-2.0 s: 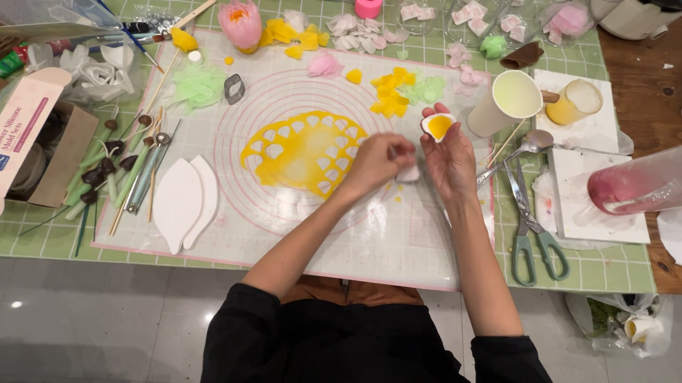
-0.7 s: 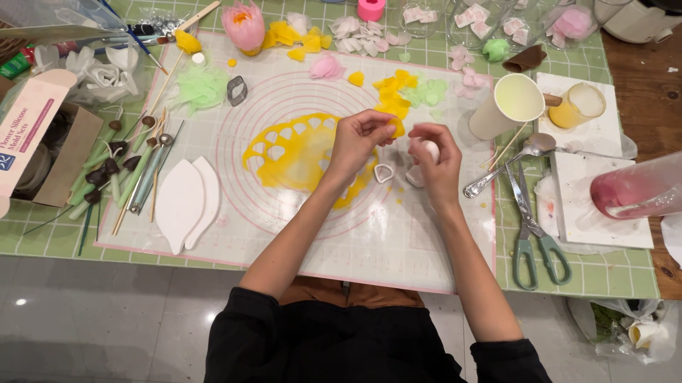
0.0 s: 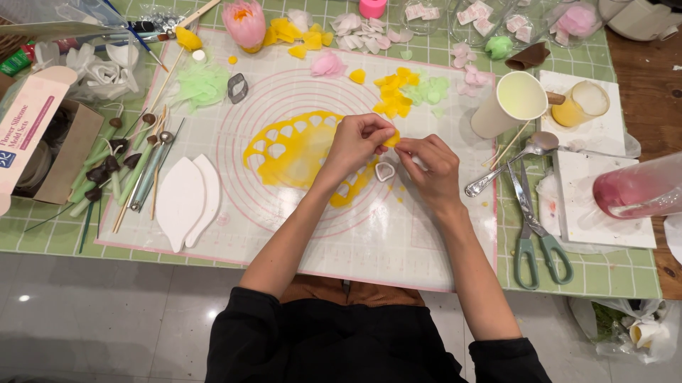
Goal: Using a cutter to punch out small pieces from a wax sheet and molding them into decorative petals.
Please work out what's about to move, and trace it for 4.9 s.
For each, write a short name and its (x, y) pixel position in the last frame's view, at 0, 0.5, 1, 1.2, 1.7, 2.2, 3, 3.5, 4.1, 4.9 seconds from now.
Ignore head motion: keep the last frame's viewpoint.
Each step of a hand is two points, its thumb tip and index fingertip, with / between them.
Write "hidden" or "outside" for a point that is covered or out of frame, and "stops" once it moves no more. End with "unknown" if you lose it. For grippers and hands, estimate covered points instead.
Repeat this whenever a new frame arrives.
white petal-shaped ring cutter: (385, 171) (385, 171) (385, 171) (385, 171) (385, 171) (374, 170) (260, 172) (260, 173) (264, 166) (265, 166)
white silicone petal mold, concave half: hidden hidden (421, 153) (420, 152) (424, 149) (432, 146) (302, 165) (290, 166) stops
yellow wax petal: (391, 138) (392, 138) (358, 93) (367, 74) (350, 73) stops
left hand: (391, 130)/(393, 134) (391, 130)/(393, 134) (355, 91)/(358, 87) (363, 68)/(365, 59) (327, 91)/(330, 82) (370, 182)/(379, 162) (263, 185)/(260, 162) (268, 188)/(261, 166) (260, 175)/(257, 164) (259, 174)/(261, 169)
right hand: (400, 151)/(401, 143) (401, 148)/(406, 142) (400, 146)/(406, 133) (403, 143)/(405, 132) (409, 138)/(409, 132) (415, 130)/(415, 127) (278, 178)/(278, 159) (271, 181)/(272, 166) stops

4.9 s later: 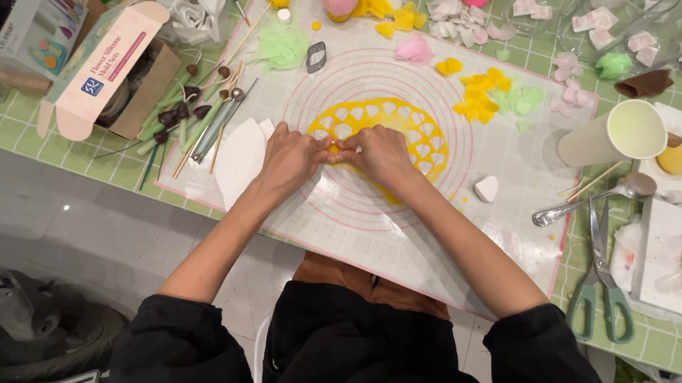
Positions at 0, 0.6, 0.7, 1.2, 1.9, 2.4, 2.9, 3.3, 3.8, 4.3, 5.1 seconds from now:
left hand: (326, 153)/(329, 148) (329, 152)/(325, 151) (331, 157)/(325, 149) (329, 160)/(321, 146) (329, 156)/(335, 134) (326, 165)/(335, 142) (331, 161)/(339, 139) (341, 160)/(344, 131) (346, 162)/(342, 127) (332, 165)/(341, 135) (336, 156)/(335, 135)
right hand: (333, 161)/(340, 146) (330, 163)/(340, 146) (331, 161)/(339, 143) (346, 159)/(337, 150) (346, 173)/(346, 139) (343, 173)/(344, 140) (343, 174)/(347, 142) (348, 169)/(349, 142) (345, 163)/(347, 147) (344, 170)/(346, 153) (340, 166)/(344, 147)

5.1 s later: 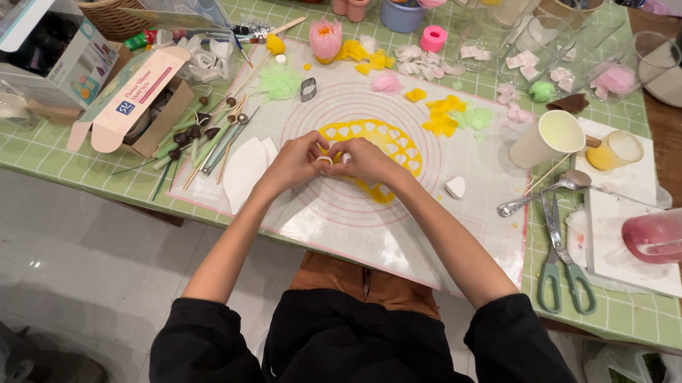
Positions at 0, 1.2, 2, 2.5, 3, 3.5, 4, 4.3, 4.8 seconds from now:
white petal-shaped ring cutter: (324, 161) (467, 154) (453, 164) (450, 196) stops
white silicone petal mold, concave half: (346, 157) (493, 169) (494, 169) (491, 170) (461, 165) (456, 160) (449, 161) stops
yellow wax petal: (324, 163) (465, 155) (465, 157) (463, 159) (456, 155) (455, 162) (450, 159) stops
left hand: (324, 167)/(323, 149) (465, 158)/(469, 150) (453, 159)/(460, 149) (458, 167)/(455, 165) (450, 152)/(451, 149) (454, 157)/(447, 158) (448, 155)/(442, 151) stops
right hand: (328, 174)/(331, 160) (468, 162)/(469, 146) (476, 155)/(470, 153) (475, 155)/(469, 153) (476, 155)/(458, 152) (472, 157)/(457, 147) (463, 157)/(450, 148) stops

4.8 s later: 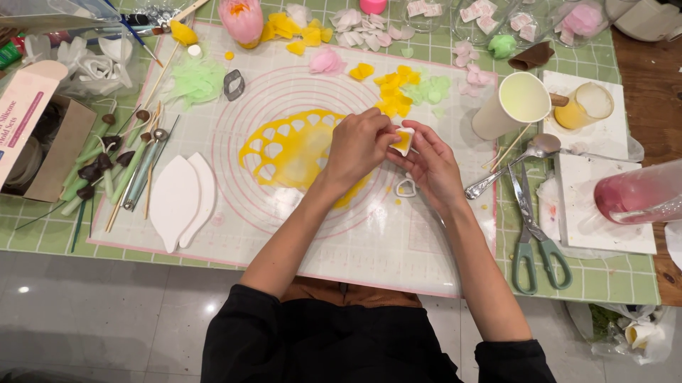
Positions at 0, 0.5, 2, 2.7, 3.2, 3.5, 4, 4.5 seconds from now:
white silicone petal mold, concave half: (403, 140) (404, 142) (414, 144) (419, 140) (417, 137) (411, 137) (423, 136) (417, 140)
white silicone petal mold, convex half: hidden hidden (410, 139) (418, 135) (417, 135) (411, 135) (424, 134) (418, 139)
left hand: (397, 137)/(390, 136) (405, 137)/(390, 130) (414, 137)/(406, 132) (413, 141)/(415, 119) (419, 136)/(421, 127) (414, 134)/(415, 127) (431, 143)/(427, 123) (425, 141)/(420, 132)
right hand: (419, 135)/(403, 123) (418, 134)/(408, 128) (433, 127)/(408, 120) (434, 133)/(419, 122) (429, 137)/(415, 126) (423, 137)/(408, 126) (439, 135)/(421, 125) (435, 137)/(413, 131)

